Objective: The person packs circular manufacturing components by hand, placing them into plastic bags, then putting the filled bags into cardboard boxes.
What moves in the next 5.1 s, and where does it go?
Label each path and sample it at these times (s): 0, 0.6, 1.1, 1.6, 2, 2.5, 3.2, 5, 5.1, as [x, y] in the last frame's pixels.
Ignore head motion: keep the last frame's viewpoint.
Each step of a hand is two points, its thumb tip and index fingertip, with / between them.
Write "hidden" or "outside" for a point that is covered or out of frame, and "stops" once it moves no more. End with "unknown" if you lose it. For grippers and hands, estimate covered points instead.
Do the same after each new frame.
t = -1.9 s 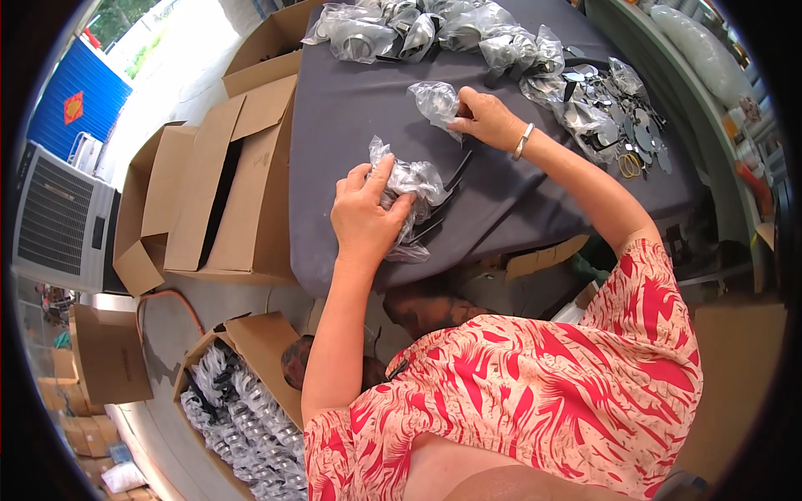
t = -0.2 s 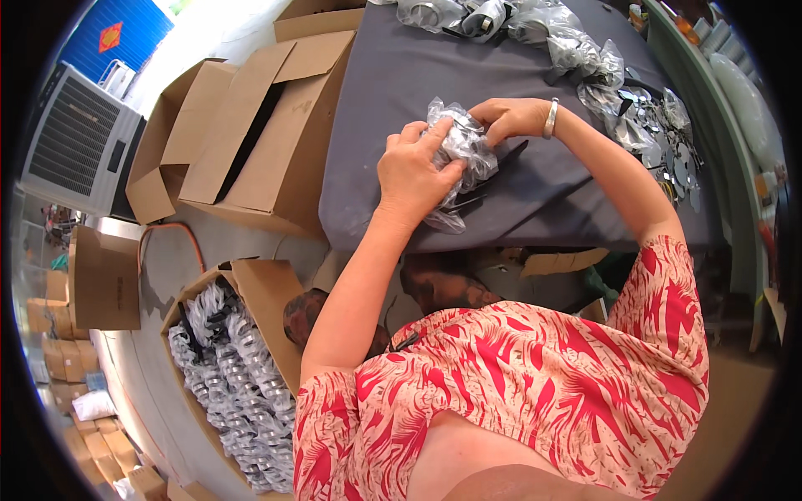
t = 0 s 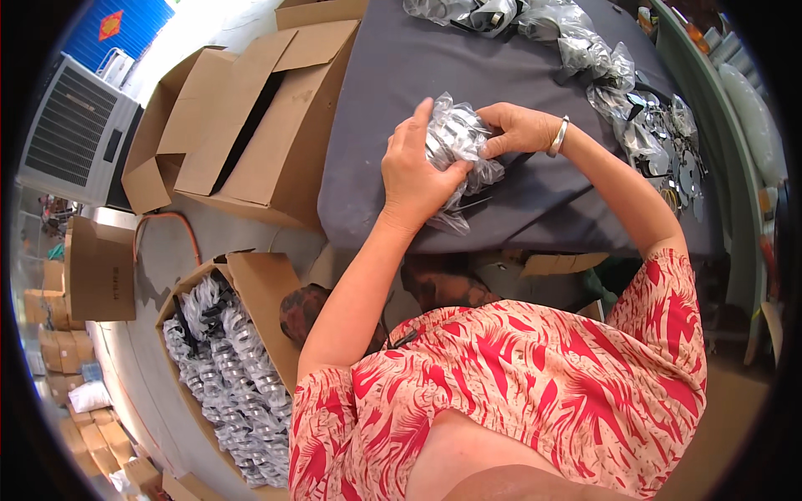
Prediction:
stack of bagged round metal parts: [456, 144] [406, 204] [228, 338] [227, 360] [235, 374] [196, 369] [203, 361] hidden hidden
left hand: [464, 154]/[436, 110] [408, 226]/[382, 184] [241, 344]/[210, 338] [242, 365]/[214, 361] [250, 379]/[222, 374] [205, 372]/[184, 371] [212, 356]/[191, 361] [188, 324]/[170, 325] [222, 273]/[199, 258]
right hand: [480, 161]/[475, 142] [430, 206]/[414, 177] [240, 332]/[229, 327] [237, 356]/[227, 352] [245, 371]/[237, 367] [204, 362]/[198, 356] [205, 353]/[203, 341] [479, 28]/[493, 30] [511, 16]/[535, 32]

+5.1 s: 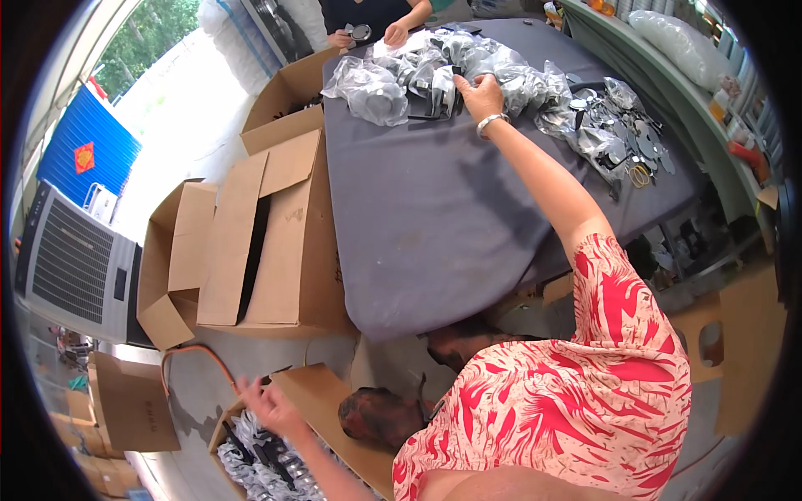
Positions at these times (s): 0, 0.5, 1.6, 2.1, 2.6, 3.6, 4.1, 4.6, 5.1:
stack of bagged round metal parts: [444, 90] [452, 116] [450, 174] [452, 214] [452, 254] [452, 250] [449, 248] [439, 238] [440, 237]
bagged round metal part: hidden hidden hidden hidden [422, 81] [414, 182] [421, 178] hidden hidden
bagged round metal part: [377, 98] [377, 98] [377, 98] [377, 98] [377, 98] [377, 98] [377, 98] [374, 107] [392, 130]
left hand: [271, 390]/[246, 381] [385, 280]/[376, 258] [449, 212]/[446, 205] [446, 221]/[435, 204] [435, 237]/[437, 218] [440, 227]/[440, 225] [432, 226]/[427, 199] [437, 227]/[427, 209] [438, 228]/[426, 209]
right hand: [448, 80]/[472, 85] [467, 136]/[462, 136] [457, 179]/[450, 178] [433, 250]/[434, 242] [424, 77]/[438, 86] [433, 181]/[423, 171] [438, 188]/[436, 180] [391, 117]/[383, 109] [403, 129]/[408, 119]

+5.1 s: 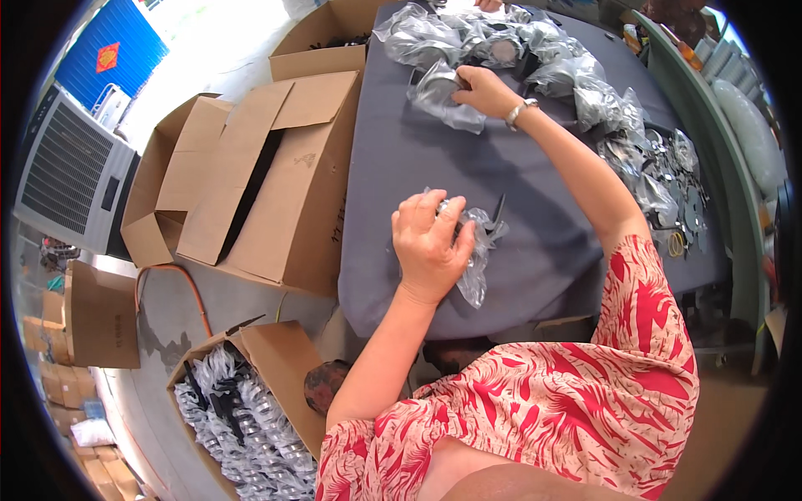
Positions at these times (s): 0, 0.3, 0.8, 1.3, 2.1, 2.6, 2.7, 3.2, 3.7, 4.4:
stack of bagged round metal parts: [469, 240] [465, 240] [464, 238] [459, 230] [465, 227] [466, 212] [467, 208] [467, 212] [478, 212] [475, 203]
bagged round metal part: [442, 95] [482, 154] [470, 168] [467, 200] hidden hidden hidden hidden hidden hidden
bagged round metal part: [420, 50] [420, 50] [420, 50] [420, 50] [419, 69] [472, 171] [470, 177] hidden hidden hidden
bagged round metal part: [501, 49] [501, 49] [501, 49] [501, 49] [501, 49] [501, 49] [501, 49] [501, 49] [469, 53] [474, 153]
left hand: [466, 225]/[462, 202] [462, 218]/[456, 196] [458, 216]/[437, 178] [455, 207]/[436, 169] [463, 220]/[457, 184] [458, 206]/[447, 168] [457, 206]/[446, 167] [454, 218]/[453, 177] [465, 224]/[466, 181] [460, 213]/[460, 173]
right hand: [456, 97]/[464, 89] [487, 144]/[486, 129] [458, 171]/[435, 155] [439, 182]/[422, 191] [434, 65]/[438, 65] [442, 168]/[432, 167] [449, 169]/[434, 163] [437, 97]/[439, 101] [481, 49]/[477, 47] [458, 160]/[451, 158]

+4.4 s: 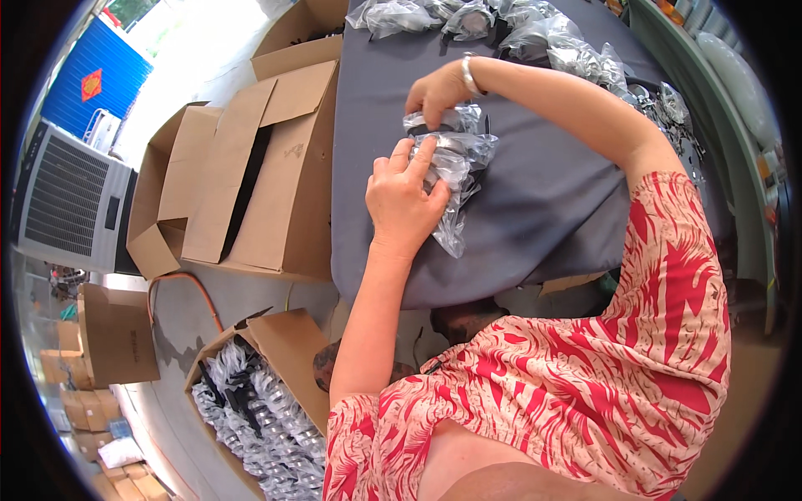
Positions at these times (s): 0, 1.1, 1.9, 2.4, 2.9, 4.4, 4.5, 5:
stack of bagged round metal parts: [451, 169] [433, 171] [288, 385] [259, 435] [259, 425] hidden hidden [269, 431]
left hand: [438, 181]/[432, 141] [435, 187]/[408, 146] [311, 369]/[267, 366] [278, 421]/[251, 427] [275, 418]/[254, 422] [372, 262]/[362, 240] [410, 238]/[405, 218] [439, 227]/[434, 229]
right hand: [432, 130]/[427, 131] [448, 173]/[425, 149] [309, 344]/[279, 327] [267, 410]/[253, 403] [268, 409]/[259, 402] [519, 67]/[535, 59] [544, 59]/[564, 55] [553, 51]/[560, 52]

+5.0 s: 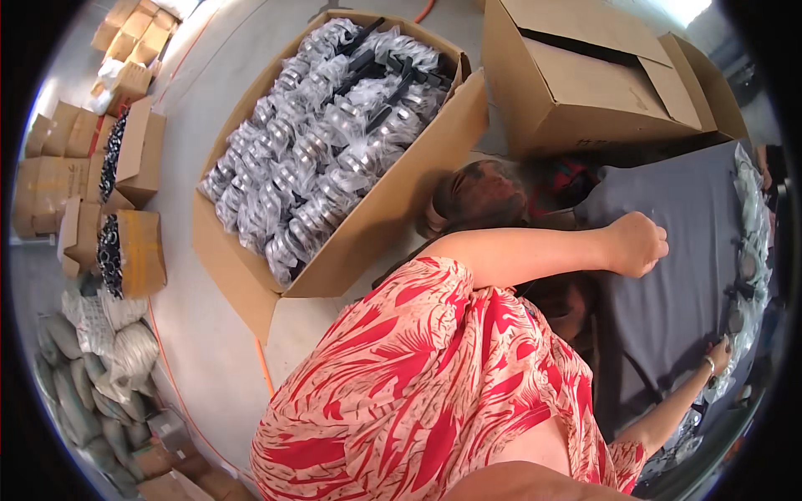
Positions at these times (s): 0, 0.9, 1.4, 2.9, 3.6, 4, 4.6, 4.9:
stack of bagged round metal parts: [731, 344] [676, 279] [662, 286] [660, 290] [675, 283] stops
bagged round metal part: hidden [737, 381] [738, 338] [707, 317] hidden hidden hidden hidden
bagged round metal part: hidden hidden hidden [741, 325] [741, 325] [733, 312] [695, 278] hidden
left hand: [650, 261]/[647, 257] [690, 252]/[704, 246] [661, 273]/[678, 266] [667, 264]/[681, 258] [668, 267]/[692, 250] [663, 269]/[688, 256] [676, 272]/[701, 256] [667, 265]/[691, 251]
right hand: [726, 335]/[724, 342] [637, 301]/[637, 294] [724, 337]/[728, 341] [682, 315]/[697, 323] [689, 272]/[689, 262] [736, 308]/[736, 315] [684, 267]/[682, 260] [722, 287]/[720, 286]

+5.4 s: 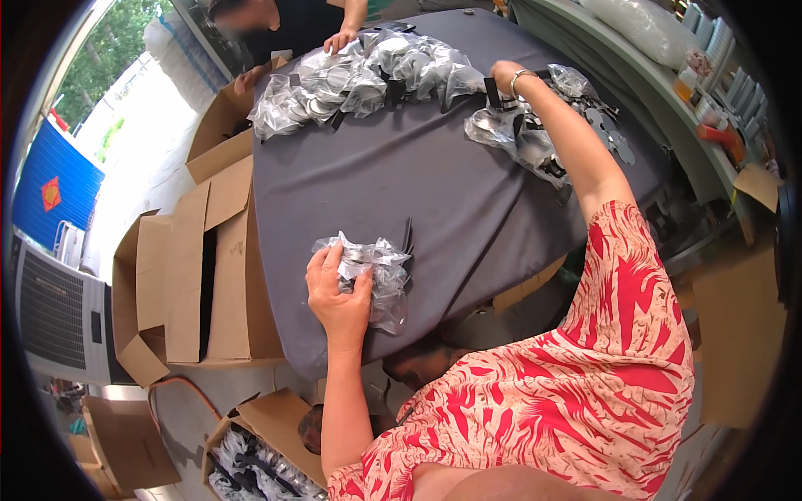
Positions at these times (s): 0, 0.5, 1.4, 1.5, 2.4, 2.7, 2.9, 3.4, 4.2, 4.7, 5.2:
stack of bagged round metal parts: [372, 273] [369, 280] [379, 272] [379, 271] [370, 276] [374, 267] [383, 263] [370, 247] [298, 396] [308, 499] outside
bagged round metal part: [504, 88] [486, 89] [374, 233] [374, 232] [366, 241] hidden hidden hidden hidden hidden hidden
bagged round metal part: [489, 128] [489, 128] [489, 128] [489, 128] [489, 128] [486, 123] [460, 118] [380, 223] hidden hidden hidden
left hand: [363, 273]/[338, 245] [356, 280]/[330, 257] [372, 266]/[349, 243] [372, 266]/[349, 242] [369, 269]/[348, 235] [371, 263]/[348, 231] [374, 259]/[351, 229] [374, 259]/[338, 226] [315, 418]/[281, 414] [328, 499]/outside outside
right hand: [490, 80]/[492, 78] [461, 94]/[468, 94] [365, 235]/[363, 229] [367, 233]/[364, 228] [359, 246]/[356, 230] [472, 133]/[471, 127] [461, 129]/[460, 126] [387, 235]/[373, 225] [322, 375]/[299, 367] [311, 490]/[295, 491] outside

